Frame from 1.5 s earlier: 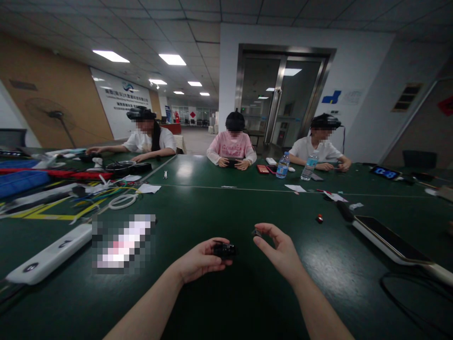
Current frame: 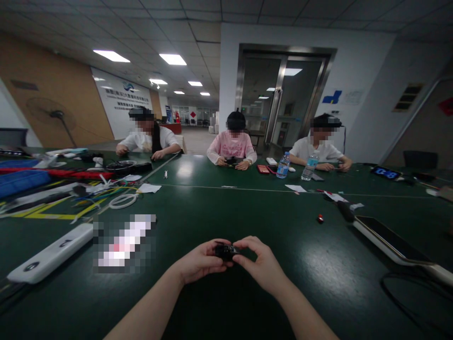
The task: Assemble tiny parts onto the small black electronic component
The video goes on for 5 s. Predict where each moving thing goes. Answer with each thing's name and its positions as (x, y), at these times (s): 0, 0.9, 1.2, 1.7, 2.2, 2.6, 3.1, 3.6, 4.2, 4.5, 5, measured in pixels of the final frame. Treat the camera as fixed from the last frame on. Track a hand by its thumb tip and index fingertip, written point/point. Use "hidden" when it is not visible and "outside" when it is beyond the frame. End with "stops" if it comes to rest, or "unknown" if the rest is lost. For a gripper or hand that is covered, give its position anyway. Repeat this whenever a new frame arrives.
tiny square metallic part: (233, 250) (228, 255) (226, 256) (227, 248) (229, 246) (229, 250) (231, 254) (239, 243) (256, 230) (260, 228) (264, 226)
left hand: (223, 265)/(228, 244) (229, 260)/(229, 247) (227, 259)/(226, 245) (219, 252)/(224, 237) (219, 252)/(223, 236) (222, 256)/(225, 239) (223, 261)/(226, 241) (221, 259)/(224, 239) stops
right hand: (236, 257)/(232, 248) (229, 267)/(222, 252) (231, 265)/(224, 248) (234, 256)/(230, 243) (234, 255)/(234, 236) (232, 260)/(229, 245) (232, 263)/(230, 254) (240, 248)/(239, 240) (254, 236)/(256, 229) (260, 232)/(260, 221) (264, 231)/(263, 221)

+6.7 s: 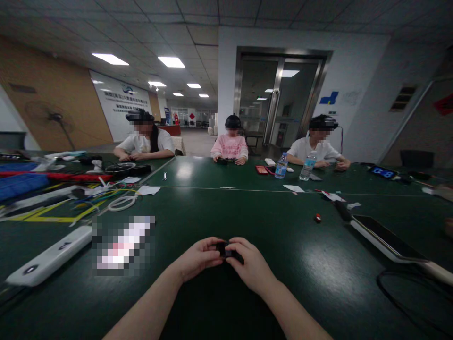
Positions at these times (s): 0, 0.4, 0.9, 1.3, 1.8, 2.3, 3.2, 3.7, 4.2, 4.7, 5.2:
tiny square metallic part: (228, 253) (227, 258) (228, 255) (229, 252) (229, 256) (229, 253) (229, 256) (232, 252) (244, 244) (257, 233) (257, 235)
left hand: (222, 256)/(224, 242) (226, 257)/(227, 247) (226, 254)/(225, 244) (225, 255)/(224, 237) (226, 265)/(229, 247) (223, 262)/(228, 242) stops
right hand: (231, 259)/(224, 251) (229, 265)/(222, 255) (228, 264)/(224, 245) (232, 262)/(229, 245) (234, 262)/(230, 246) (234, 260)/(231, 245) (230, 265)/(227, 255) (234, 258)/(231, 250) (245, 247)/(242, 238) (258, 236)/(256, 229) (258, 237)/(255, 230)

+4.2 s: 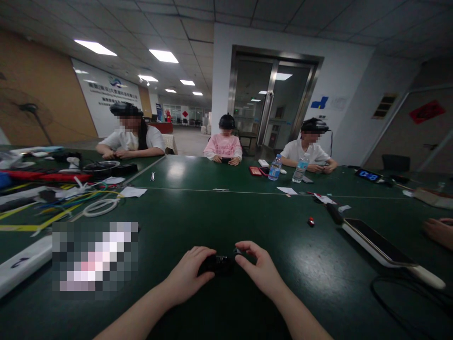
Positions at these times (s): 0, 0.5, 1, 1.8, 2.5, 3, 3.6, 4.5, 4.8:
tiny square metallic part: (237, 252) (251, 241) (251, 242) (237, 253) (222, 265) (221, 265) (219, 263) (221, 257) (220, 262)
right hand: (238, 256)/(234, 245) (252, 244)/(249, 236) (252, 245)/(249, 237) (237, 258)/(235, 251) (223, 271)/(219, 262) (223, 276)/(217, 262) (226, 271)/(221, 262) (229, 270)/(220, 264) (227, 273)/(219, 262)

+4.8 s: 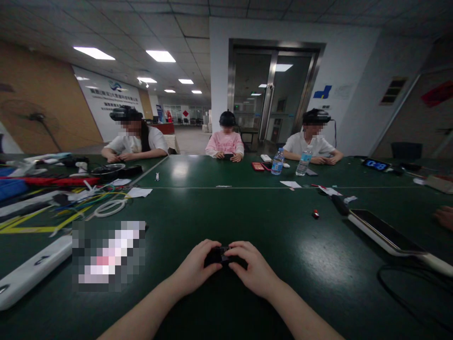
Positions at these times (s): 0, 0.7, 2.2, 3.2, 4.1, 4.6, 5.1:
tiny square metallic part: (225, 256) (226, 257) (226, 256) (227, 258) (233, 250) (247, 237) (259, 230)
right hand: (233, 266)/(224, 256) (232, 265)/(228, 246) (233, 264)/(229, 247) (228, 267)/(223, 255) (234, 255)/(231, 246) (248, 242)/(247, 234) (259, 235)/(258, 227)

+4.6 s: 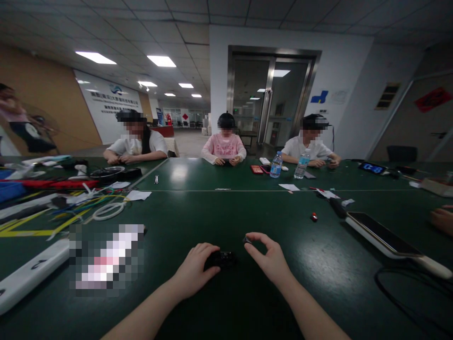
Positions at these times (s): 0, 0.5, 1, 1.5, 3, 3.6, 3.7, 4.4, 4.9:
tiny square metallic part: (246, 240) (258, 232) (258, 234) (256, 235) (245, 241) (243, 245) (242, 245) (240, 249) (227, 259)
right hand: (247, 245)/(245, 237) (258, 237)/(257, 230) (260, 235)/(257, 229) (257, 236)/(255, 231) (246, 245)/(244, 239) (242, 249)/(241, 243) (242, 249)/(240, 243) (240, 252)/(239, 245) (230, 265)/(226, 256)

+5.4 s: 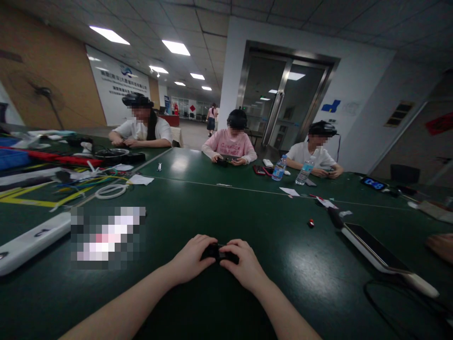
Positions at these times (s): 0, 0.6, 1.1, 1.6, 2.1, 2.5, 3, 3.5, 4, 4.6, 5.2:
tiny square metallic part: (222, 254) (221, 249) (222, 254) (221, 255) (221, 254) (222, 255) (221, 255) (222, 255) (229, 248) (243, 238) (250, 234)
right hand: (223, 264)/(219, 252) (223, 256)/(221, 244) (223, 265)/(221, 243) (224, 265)/(222, 244) (223, 263)/(220, 248) (222, 263)/(220, 252) (221, 263)/(220, 254) (221, 263)/(220, 254) (228, 253)/(227, 246) (243, 243)/(241, 234) (251, 237)/(250, 231)

